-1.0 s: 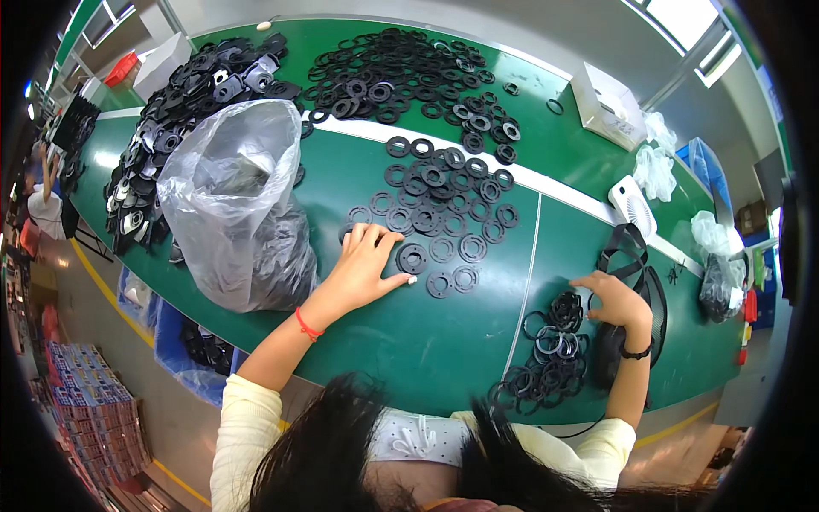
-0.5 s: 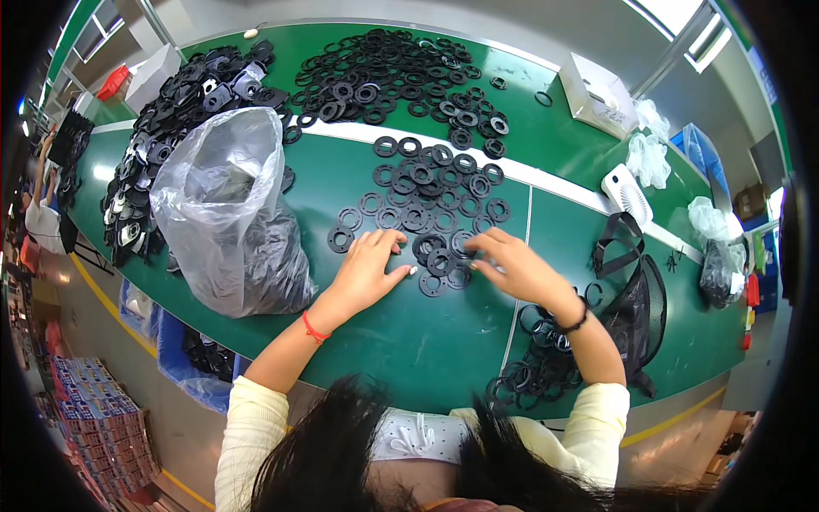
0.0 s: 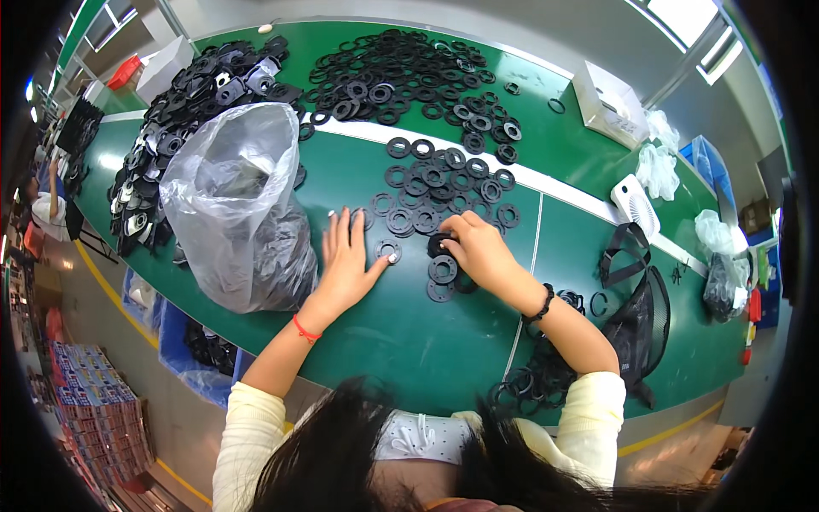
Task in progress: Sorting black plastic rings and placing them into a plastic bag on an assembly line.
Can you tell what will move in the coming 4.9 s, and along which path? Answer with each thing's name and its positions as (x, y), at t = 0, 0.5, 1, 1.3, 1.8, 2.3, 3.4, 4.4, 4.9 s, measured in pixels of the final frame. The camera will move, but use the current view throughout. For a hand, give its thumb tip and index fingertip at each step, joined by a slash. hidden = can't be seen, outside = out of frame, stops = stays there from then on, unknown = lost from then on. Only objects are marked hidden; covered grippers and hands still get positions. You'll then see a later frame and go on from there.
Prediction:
handful of black plastic rings: hidden (403, 219) (401, 235) (378, 220) (388, 244) (411, 249) (330, 245) hidden hidden
bunch of black plastic rings: hidden hidden hidden hidden (471, 241) (462, 244) (442, 267) (408, 153) hidden
a few black plastic rings: hidden hidden hidden hidden hidden hidden (343, 333) (381, 366) (367, 336)
left hand: (383, 259)/(355, 212) (415, 243)/(414, 210) (413, 247)/(407, 227) (394, 225)/(389, 217) (410, 304)/(394, 218) (426, 281)/(420, 235) (352, 233)/(341, 216) (414, 364)/(410, 319) (401, 349)/(393, 316)
right hand: (445, 245)/(446, 228) (498, 244)/(497, 248) (458, 255)/(454, 230) (439, 242)/(435, 236) (514, 266)/(521, 207) (458, 278)/(456, 211) (435, 295)/(428, 262) (413, 103)/(402, 132) (239, 180)/(249, 171)

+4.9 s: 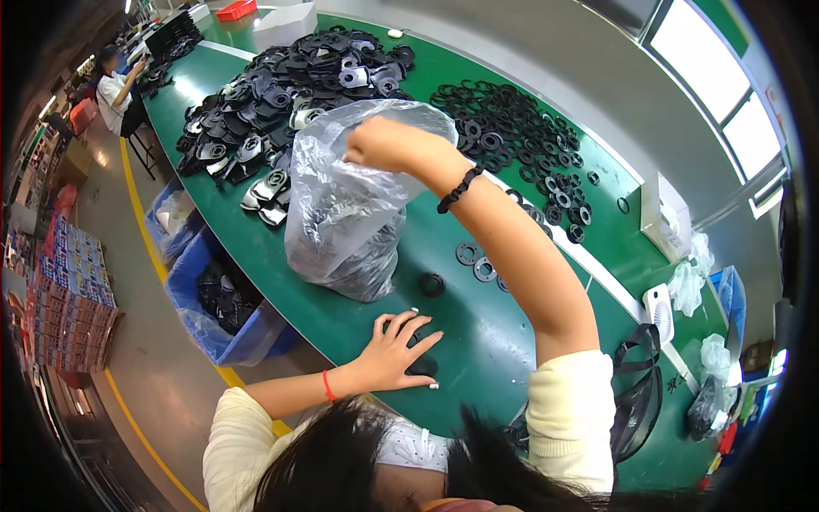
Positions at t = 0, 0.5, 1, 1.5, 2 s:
clear plastic bag of rings: (353, 201) (353, 201) (353, 201) (353, 201) (368, 211)
small stack of black plastic rings: hidden (499, 223) (478, 286) (473, 283) (477, 277)
a few black plastic rings: (415, 346) (430, 355) (444, 364) (435, 212) hidden
left hand: (430, 369)/(437, 337) (426, 356)/(424, 342) (437, 383)/(452, 375) (427, 223)/(435, 193) (366, 244)/(360, 193)
right hand: (349, 161)/(358, 158) (487, 178)/(492, 156) (460, 321)/(468, 265) (465, 303)/(473, 272) (469, 288)/(474, 269)

